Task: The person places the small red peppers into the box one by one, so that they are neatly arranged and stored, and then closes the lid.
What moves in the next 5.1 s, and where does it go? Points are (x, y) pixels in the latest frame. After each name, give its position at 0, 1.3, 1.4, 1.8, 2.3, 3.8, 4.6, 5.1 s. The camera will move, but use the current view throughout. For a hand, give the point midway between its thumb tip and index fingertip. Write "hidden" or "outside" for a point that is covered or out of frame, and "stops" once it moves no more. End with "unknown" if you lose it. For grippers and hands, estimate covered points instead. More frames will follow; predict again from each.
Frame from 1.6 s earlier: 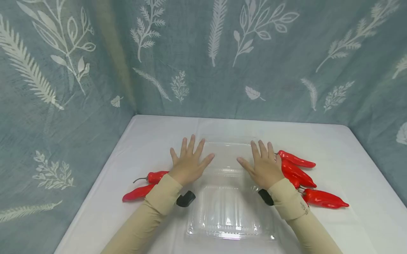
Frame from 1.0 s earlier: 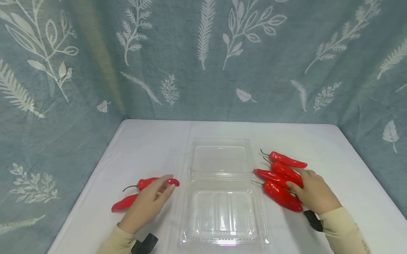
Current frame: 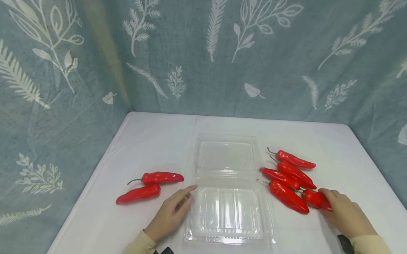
red pepper: (321, 202) (255, 183) (246, 184) (231, 191) (229, 193) (229, 189) stops
right hand: (307, 202) (247, 185) (239, 186) (224, 190) (224, 190) (272, 173) (268, 177) (274, 172)

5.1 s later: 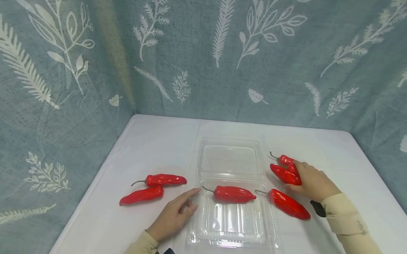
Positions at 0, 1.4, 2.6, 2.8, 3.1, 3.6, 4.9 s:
red pepper: (299, 173) (253, 183) (236, 207) stops
red pepper: (288, 176) (234, 189) (223, 220) (223, 220) (223, 219) (223, 220) (224, 225)
right hand: (278, 176) (231, 187) (215, 215) (214, 215) (214, 215) (214, 214) (230, 202)

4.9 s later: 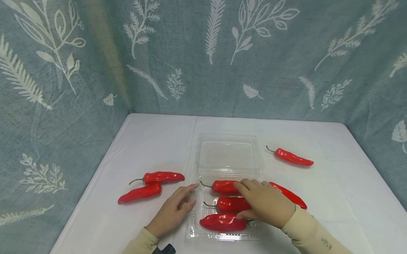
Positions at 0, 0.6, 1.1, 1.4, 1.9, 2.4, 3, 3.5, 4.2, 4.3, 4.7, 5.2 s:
slim red pepper: (293, 158) (293, 158) (293, 158) (293, 158) (290, 158) (290, 156) (287, 156) (275, 154) (253, 170) (250, 173) (241, 181) (237, 182)
right hand: (228, 200) (248, 177) (264, 164) (271, 156) (274, 154) (273, 155) (270, 155) (259, 155) (238, 169) (235, 171) (226, 180) (221, 184)

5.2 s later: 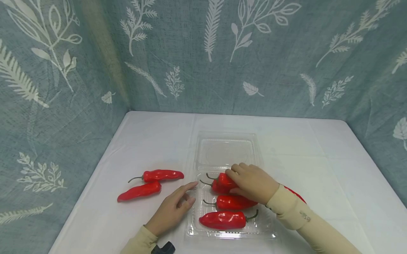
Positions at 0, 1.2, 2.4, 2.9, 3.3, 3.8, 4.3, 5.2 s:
red pepper: (292, 193) hidden (282, 194) (284, 195) (295, 198) (307, 193) (291, 188) (252, 189)
left hand: (190, 188) (192, 171) stops
right hand: (221, 183) (240, 173) (264, 190) (267, 192) (279, 194) (292, 190) (278, 185) (240, 185)

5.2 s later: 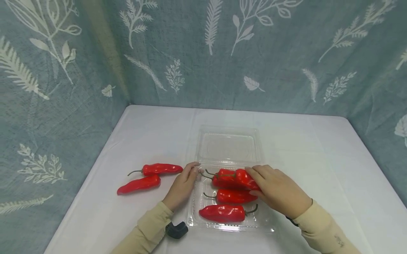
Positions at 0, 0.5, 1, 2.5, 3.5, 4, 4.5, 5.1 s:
red pepper: (252, 183) (239, 188) (236, 193) (239, 191) stops
left hand: (192, 165) (192, 165) (192, 165) (191, 165) (174, 161) (136, 180) (137, 185) (138, 186)
right hand: (239, 180) (227, 187) (223, 192) (251, 164) (248, 168) stops

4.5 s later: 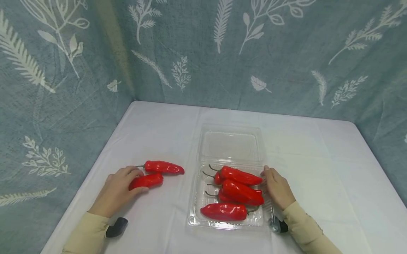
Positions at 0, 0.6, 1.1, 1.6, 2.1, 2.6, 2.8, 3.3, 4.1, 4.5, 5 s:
stemless red pepper: (142, 183) (142, 184) (145, 179) (173, 177) (208, 189) (232, 211) (234, 216) stops
left hand: (140, 182) (141, 183) (144, 179) (173, 177) (206, 190) (229, 211) (232, 214) (233, 213) (228, 208) (197, 177) (163, 167)

